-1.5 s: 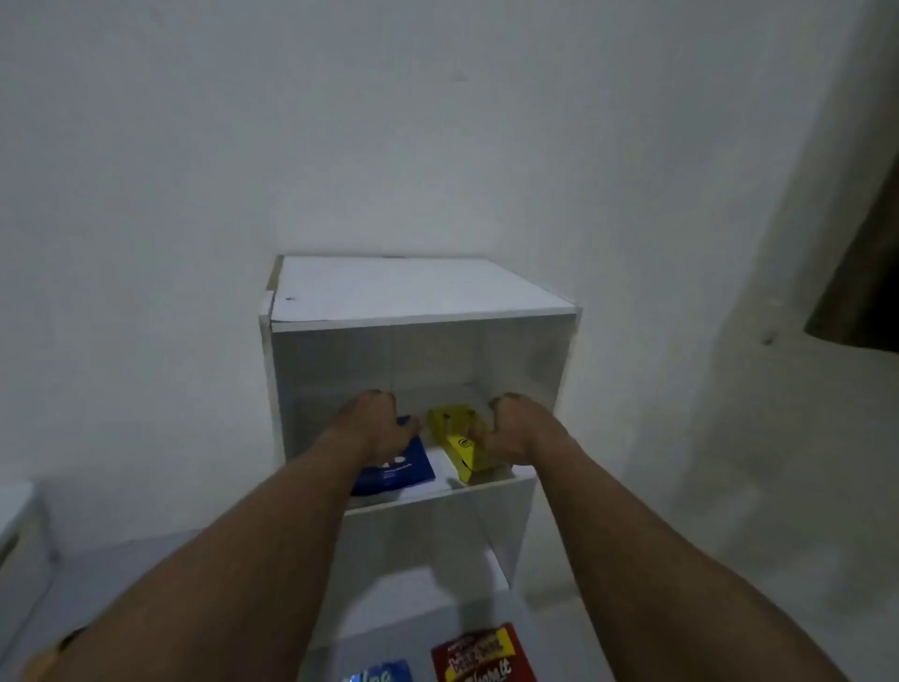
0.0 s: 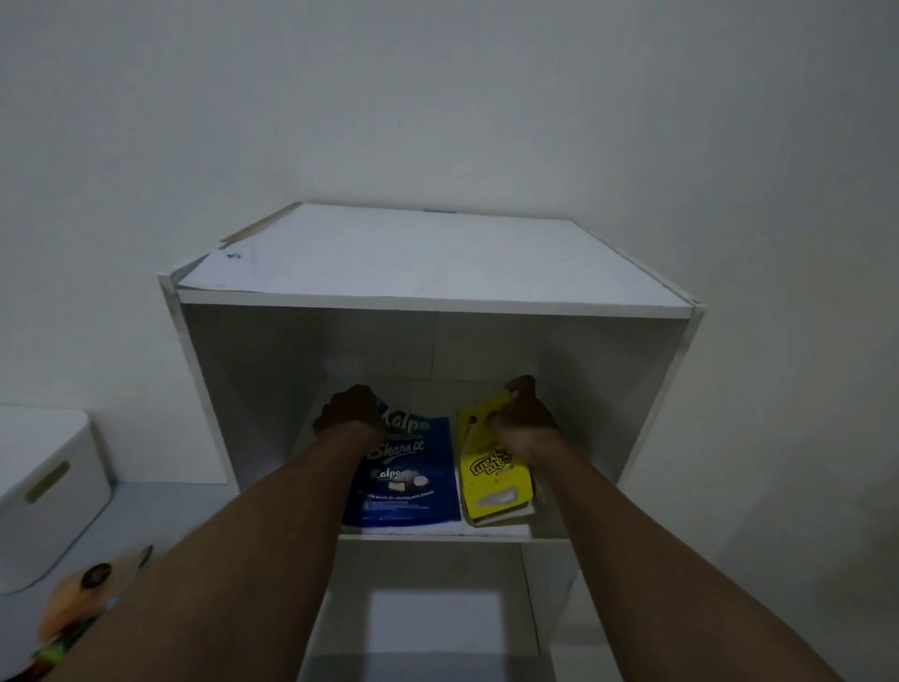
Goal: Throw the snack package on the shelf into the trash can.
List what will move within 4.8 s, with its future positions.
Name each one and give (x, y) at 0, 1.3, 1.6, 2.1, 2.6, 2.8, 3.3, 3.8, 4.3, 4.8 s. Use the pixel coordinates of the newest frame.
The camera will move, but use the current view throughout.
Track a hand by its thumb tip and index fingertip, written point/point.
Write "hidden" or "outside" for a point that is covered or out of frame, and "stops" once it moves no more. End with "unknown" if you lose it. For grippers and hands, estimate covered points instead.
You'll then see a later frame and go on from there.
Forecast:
blue Kalpa snack pouch: (405, 471) outside outside outside outside outside stops
yellow snack box: (492, 461) outside outside outside outside outside stops
left hand: (379, 439)/(371, 415) outside outside outside outside outside outside outside outside outside

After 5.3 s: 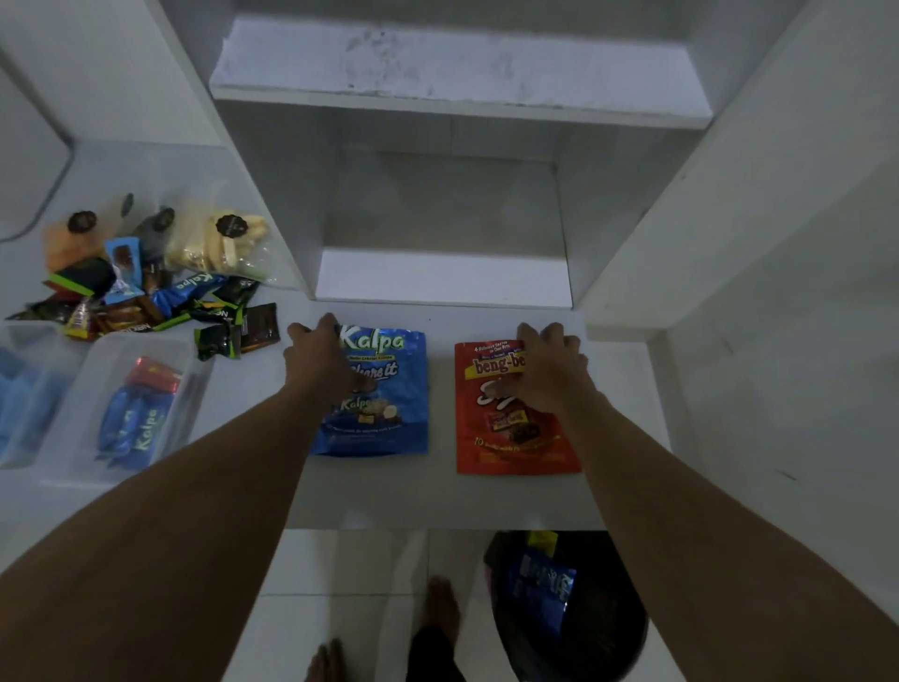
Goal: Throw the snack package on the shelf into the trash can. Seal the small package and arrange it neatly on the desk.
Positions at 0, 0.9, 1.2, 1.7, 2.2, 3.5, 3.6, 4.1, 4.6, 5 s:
blue Kalpa snack pouch: (375, 392) (376, 389) (379, 360) (525, 513) outside outside outside hidden hidden hidden
red Beng-Beng snack pouch: (514, 408) (507, 409) (525, 405) outside outside outside outside hidden hidden hidden
left hand: (378, 388)/(338, 335) (369, 342)/(350, 331) (367, 308)/(394, 275) (547, 387)/(609, 307) (723, 657)/(788, 623) (785, 612)/(760, 544) (817, 602)/(775, 511) (213, 323)/(187, 153) outside outside
right hand: (485, 389)/(524, 332) (533, 360)/(528, 337) (566, 346)/(543, 305) outside/(880, 514) outside outside/(895, 669) outside (656, 439)/(817, 320) outside outside

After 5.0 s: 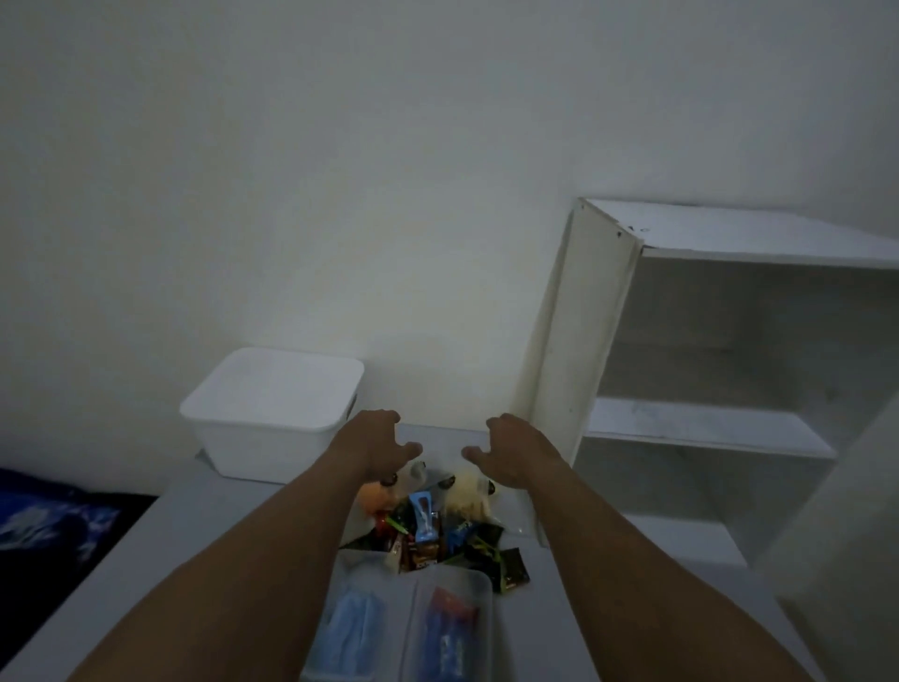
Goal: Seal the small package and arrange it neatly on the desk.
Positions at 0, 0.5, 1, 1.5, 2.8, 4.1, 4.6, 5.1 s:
small clear bag of orange snacks: (378, 494) (378, 494) (378, 494) (391, 442) (420, 291) (421, 285) (426, 283) (419, 279)
left hand: (424, 442)/(396, 412) (396, 447)/(379, 425) (394, 464)/(398, 448) (383, 423)/(391, 418) (428, 246)/(428, 252) (423, 238)/(425, 244) (430, 235)/(433, 239) (429, 232)/(432, 235)
right hand: (462, 445)/(491, 423) (423, 446)/(439, 438) (425, 476)/(426, 469) (418, 430)/(419, 431) (444, 248)/(445, 256) (447, 244)/(447, 250) (456, 244)/(455, 243) (447, 235)/(447, 237)

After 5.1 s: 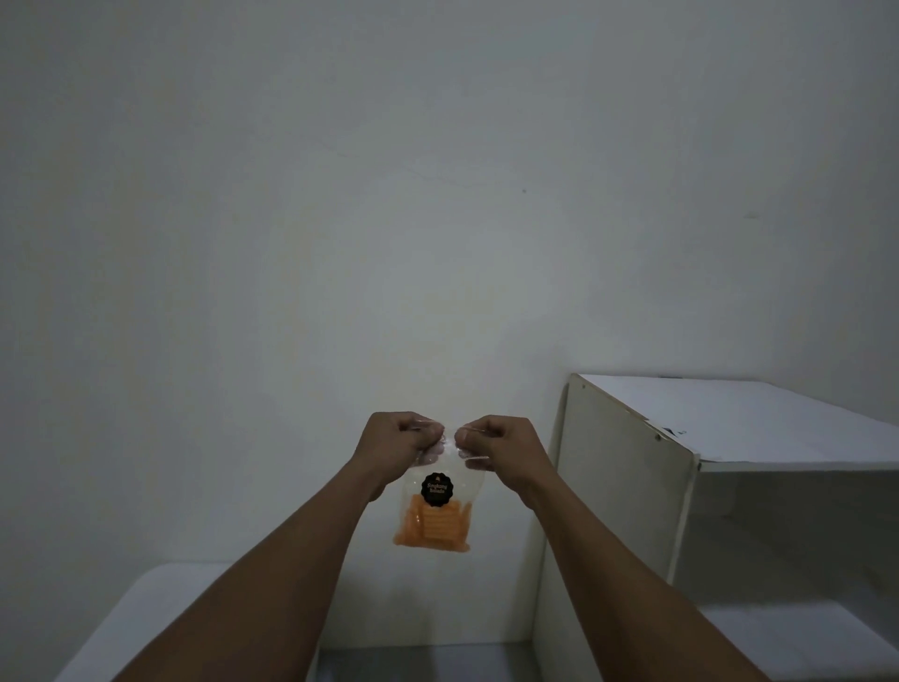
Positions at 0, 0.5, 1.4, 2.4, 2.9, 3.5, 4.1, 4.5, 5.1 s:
small clear bag of orange snacks: (437, 498) (441, 486) (438, 490) (442, 485) (429, 487) (434, 487) (418, 498) (415, 542) (390, 628)
left hand: (439, 431)/(441, 433) (434, 419)/(436, 421) (437, 423)/(439, 425) (429, 424)/(433, 429) (435, 429)/(439, 433) (431, 444)/(435, 441) (420, 443)/(419, 440) (398, 526)/(403, 532) (374, 609)/(373, 617)
right hand: (462, 435)/(461, 437) (470, 428)/(464, 430) (461, 426)/(460, 430) (455, 432)/(449, 427) (457, 439)/(448, 446) (451, 454)/(444, 459) (445, 479)/(434, 477) (432, 518)/(434, 526) (420, 617)/(413, 620)

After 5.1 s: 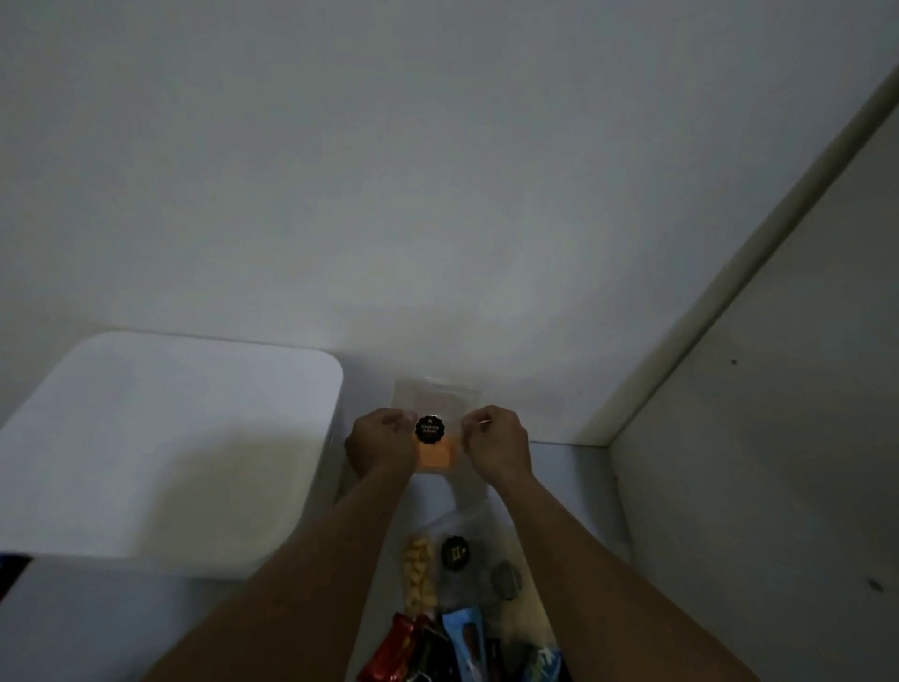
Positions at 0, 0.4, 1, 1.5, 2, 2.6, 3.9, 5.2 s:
small clear bag of yellow nuggets: (442, 560) (442, 560) (442, 560) (450, 558) (488, 502) (585, 445) (629, 265) (584, 312)
left hand: (409, 413)/(409, 419) (401, 418)/(402, 422) (440, 492)/(448, 489) (452, 508)/(455, 513) (482, 443)/(477, 443) (560, 128)/(556, 159) outside outside/(639, 4)
right hand: (472, 425)/(462, 427) (470, 431)/(454, 436) (485, 499)/(505, 480) (480, 555)/(489, 561) (554, 470)/(542, 463) (720, 168)/(680, 211) outside (838, 3)/(782, 49)

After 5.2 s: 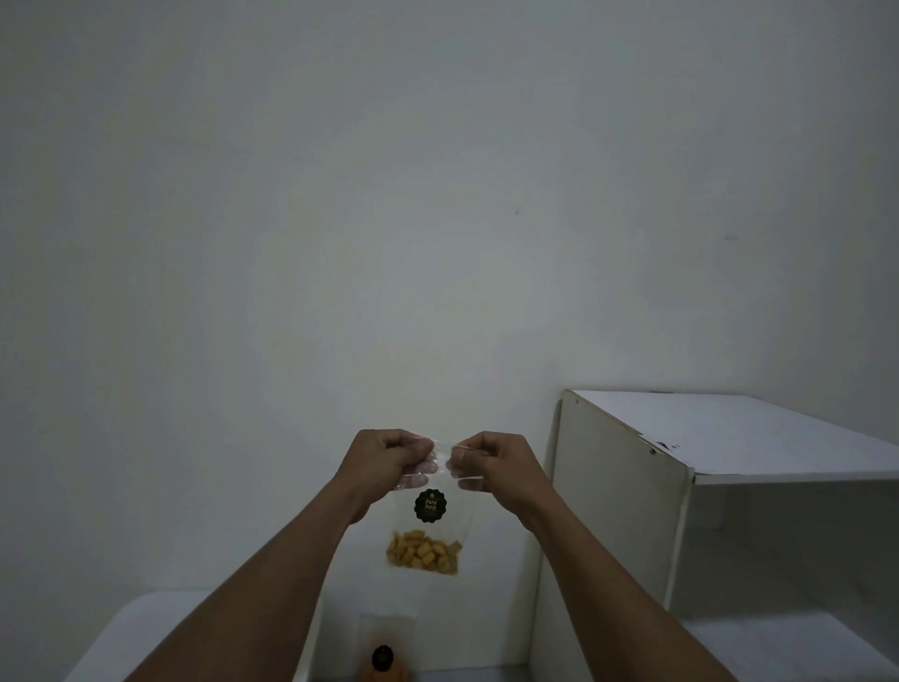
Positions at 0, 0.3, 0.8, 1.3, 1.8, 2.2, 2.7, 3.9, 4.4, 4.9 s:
small clear bag of yellow nuggets: (428, 512) (431, 507) (433, 516) (425, 517) (427, 516) (415, 535) (426, 576) (448, 655) stops
left hand: (427, 446)/(431, 452) (428, 435)/(420, 449) (428, 444)/(421, 464) (427, 467)/(431, 465) (426, 463)/(431, 462) (421, 480)/(425, 485) (414, 538)/(409, 530) (428, 655)/(429, 657) outside outside
right hand: (458, 455)/(456, 459) (456, 453)/(451, 457) (441, 462)/(434, 466) (427, 464)/(431, 466) (444, 477)/(433, 481) (441, 482)/(435, 495) (455, 568)/(436, 565) (477, 664)/(472, 662) outside outside

